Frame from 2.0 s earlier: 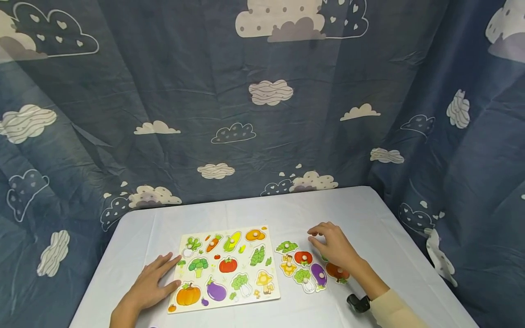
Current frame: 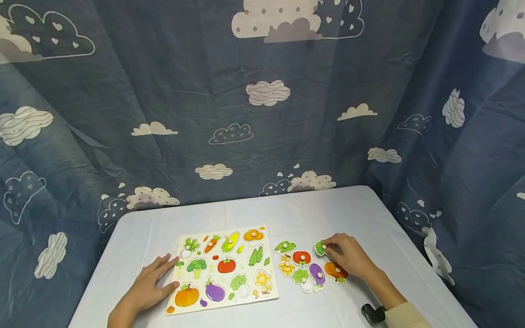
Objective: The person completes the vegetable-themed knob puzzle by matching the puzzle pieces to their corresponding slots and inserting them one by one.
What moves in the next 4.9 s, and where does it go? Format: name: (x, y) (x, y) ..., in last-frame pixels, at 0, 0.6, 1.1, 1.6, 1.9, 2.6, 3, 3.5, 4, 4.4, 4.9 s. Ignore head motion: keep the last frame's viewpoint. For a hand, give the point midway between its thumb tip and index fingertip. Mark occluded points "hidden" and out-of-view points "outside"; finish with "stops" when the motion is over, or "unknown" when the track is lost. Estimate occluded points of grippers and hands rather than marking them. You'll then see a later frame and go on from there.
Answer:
green broccoli puzzle piece: (324, 249) (313, 243) (295, 238) (267, 237) (246, 240) (216, 250) (203, 258) (195, 264) stops
right hand: (329, 246) (318, 241) (301, 237) (275, 235) (254, 237) (224, 248) (212, 255) (205, 260) stops

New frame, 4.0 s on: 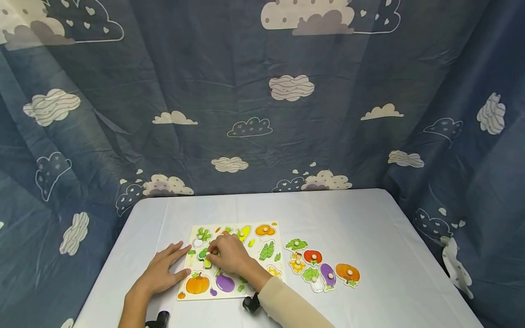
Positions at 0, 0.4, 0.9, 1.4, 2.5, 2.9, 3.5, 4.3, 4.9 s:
right hand: (216, 254) (216, 255) (215, 254) (226, 244) (273, 232) (293, 233) (315, 239) (317, 254) (321, 257)

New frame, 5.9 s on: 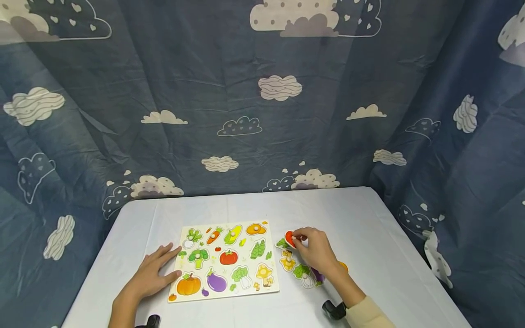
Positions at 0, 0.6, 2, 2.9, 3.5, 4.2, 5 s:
red tomato puzzle piece: (292, 240) (267, 239) (229, 254) stops
right hand: (299, 237) (274, 237) (236, 250) (234, 255) (233, 253) (250, 245) (284, 235)

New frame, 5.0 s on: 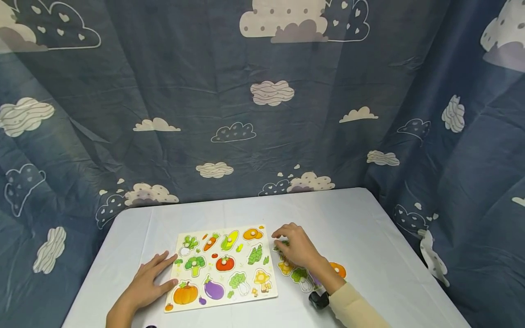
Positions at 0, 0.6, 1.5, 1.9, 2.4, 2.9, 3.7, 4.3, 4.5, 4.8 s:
green pea pod puzzle piece: (283, 247) (283, 247) (283, 247) (282, 244) (279, 243) (271, 248) (256, 253) stops
right hand: (280, 239) (290, 242) (290, 243) (290, 241) (286, 241) (279, 246) (264, 250) stops

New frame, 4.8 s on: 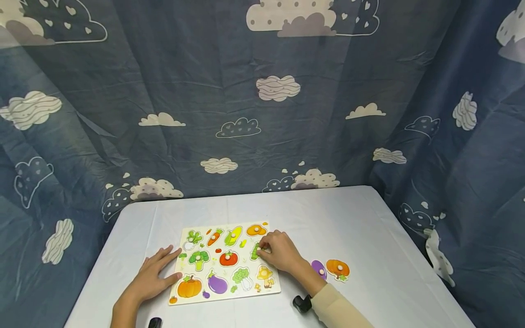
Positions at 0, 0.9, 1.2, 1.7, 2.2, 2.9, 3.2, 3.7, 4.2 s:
right hand: (265, 249) (275, 244) (288, 243) (312, 245) (334, 251) (344, 263) (344, 266) (346, 269) (347, 262)

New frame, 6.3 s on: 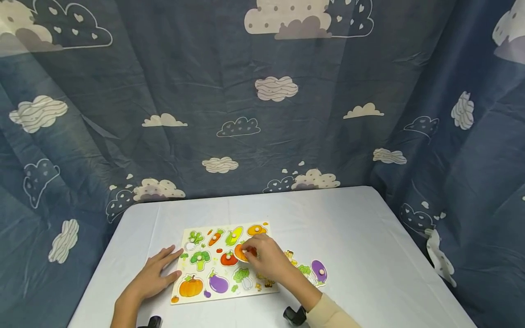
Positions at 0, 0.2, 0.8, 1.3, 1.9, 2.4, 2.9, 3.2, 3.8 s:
orange pumpkin puzzle piece: (244, 252) (235, 257) (215, 264) (207, 270) (189, 283) stops
right hand: (251, 250) (242, 253) (223, 261) (214, 268) (198, 278) (194, 280) (196, 279) (212, 267) (248, 250)

